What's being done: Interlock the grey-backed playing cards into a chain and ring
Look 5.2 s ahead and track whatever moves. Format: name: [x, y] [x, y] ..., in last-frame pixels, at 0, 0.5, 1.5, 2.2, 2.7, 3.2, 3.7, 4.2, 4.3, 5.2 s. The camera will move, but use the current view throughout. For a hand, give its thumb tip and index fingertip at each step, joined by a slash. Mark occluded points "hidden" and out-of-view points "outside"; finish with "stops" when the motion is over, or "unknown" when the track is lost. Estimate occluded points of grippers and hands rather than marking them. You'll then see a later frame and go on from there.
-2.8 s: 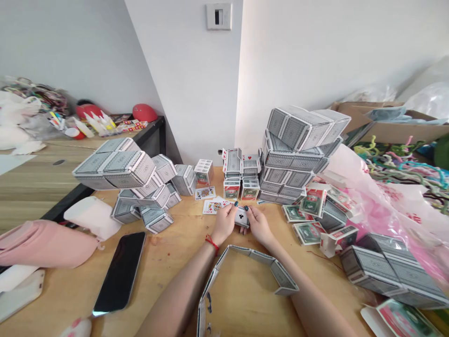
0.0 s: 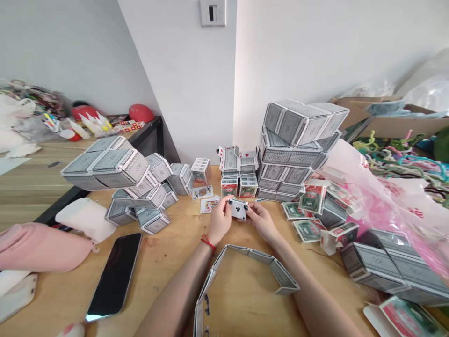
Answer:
left hand: [229, 204]/[234, 197] [237, 210]/[245, 204] [234, 209]/[233, 206] [245, 221]/[244, 220] [241, 220]/[242, 221] [243, 220]/[243, 221] [245, 222]/[248, 216] [246, 221]/[250, 213] [247, 221]/[249, 213] [236, 206]/[238, 211]
right hand: [247, 209]/[247, 210] [247, 209]/[242, 208] [255, 202]/[251, 199] [253, 204]/[250, 200] [248, 208]/[247, 201] [245, 209]/[243, 201] [245, 210]/[242, 206] [245, 210]/[245, 208] [245, 210]/[246, 207] [242, 213]/[251, 201]

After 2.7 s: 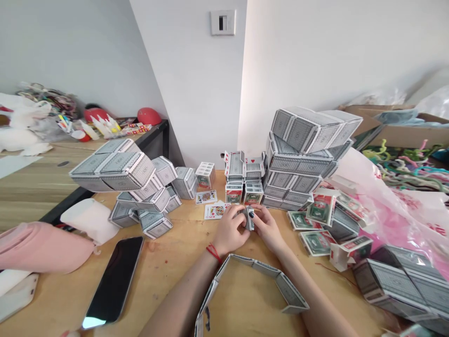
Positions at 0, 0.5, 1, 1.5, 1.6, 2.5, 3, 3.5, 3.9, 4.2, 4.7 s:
left hand: [246, 228]/[247, 229] [248, 227]/[247, 229] [249, 230]/[253, 224] [251, 229]/[255, 221] [251, 229]/[254, 221] [241, 213]/[243, 218] [243, 216]/[246, 206] [243, 213]/[242, 202] [247, 220]/[245, 201] stops
right hand: [253, 215]/[252, 208] [250, 217]/[248, 208] [250, 218]/[247, 213] [250, 218]/[250, 215] [250, 218]/[251, 215] [247, 221]/[256, 208] [244, 226]/[254, 210] [245, 223]/[254, 202] [254, 216]/[254, 202] [255, 218]/[254, 202] [255, 220]/[252, 201]

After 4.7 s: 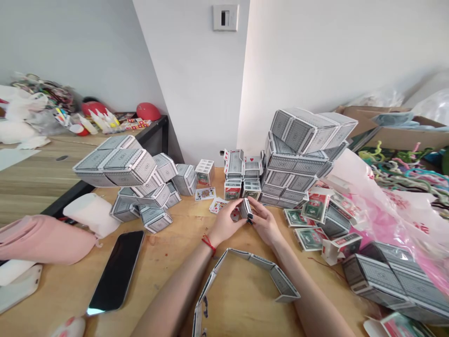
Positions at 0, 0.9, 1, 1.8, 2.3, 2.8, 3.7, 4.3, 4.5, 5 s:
folded grey-backed card link: [246, 210] [246, 213] [246, 212] [246, 215] [245, 214] [246, 216] [244, 213] [247, 211] [244, 214] [244, 219]
left hand: [247, 219]/[245, 200] [244, 221]/[248, 204] [244, 221]/[248, 204] [246, 224]/[251, 207] [248, 223]/[249, 206] [248, 227]/[252, 208] [246, 222]/[247, 206] [245, 219]/[249, 210] [243, 215]/[246, 215] [239, 209]/[240, 206]
right hand: [252, 216]/[250, 198] [252, 213]/[250, 224] [251, 213]/[251, 225] [252, 214]/[251, 227] [252, 217]/[250, 226] [252, 215]/[249, 223] [248, 222]/[245, 217] [252, 218]/[249, 212] [251, 218]/[246, 214] [251, 214]/[251, 217]

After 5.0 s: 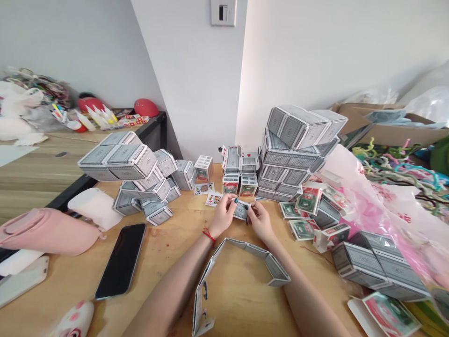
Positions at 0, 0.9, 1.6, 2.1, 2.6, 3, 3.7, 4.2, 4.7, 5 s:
folded grey-backed card link: [241, 212] [242, 212] [241, 213] [241, 215] [242, 215] [241, 217] [244, 221] stops
red face playing card: [213, 201] [213, 201] [213, 201] [213, 201] [213, 201] [213, 201] [224, 202] [227, 202] [241, 209] [245, 206]
loose red number cards: hidden [219, 195] hidden hidden hidden hidden [223, 200] [225, 200] [237, 207] [234, 203]
left hand: [236, 203]/[237, 200] [242, 206]/[241, 204] [237, 202]/[237, 209] [238, 202]/[238, 211] [238, 202]/[237, 216] [236, 202]/[234, 218] [227, 205]/[223, 195] [231, 206]/[226, 195] [245, 215]/[242, 201] [231, 202]/[233, 197]

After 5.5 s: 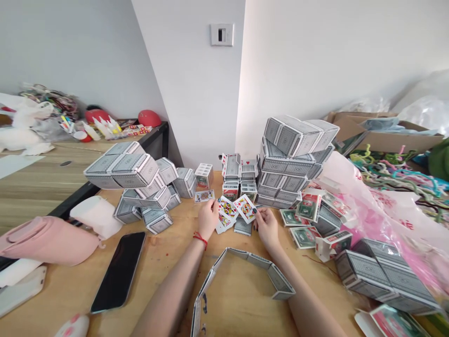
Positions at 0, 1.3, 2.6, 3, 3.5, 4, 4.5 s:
black face playing card: [227, 209] [238, 215] [242, 216] stops
left hand: [218, 203]/[219, 208] [231, 212]/[232, 212] [233, 211]/[228, 219] [232, 211]/[226, 219] stops
right hand: [256, 211]/[258, 213] [249, 217]/[249, 219] [249, 215]/[248, 217] stops

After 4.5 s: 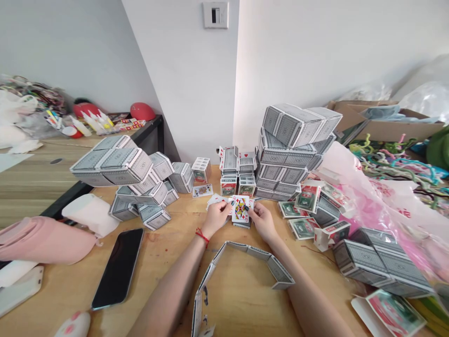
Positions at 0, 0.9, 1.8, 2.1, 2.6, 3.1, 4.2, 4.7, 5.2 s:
left hand: [232, 206]/[224, 215] [231, 206]/[235, 209] [239, 207]/[239, 211] [238, 206]/[235, 214] [236, 206]/[233, 215] [232, 205]/[230, 214] [236, 207]/[233, 216] [233, 205]/[233, 213] [237, 208]/[236, 216]

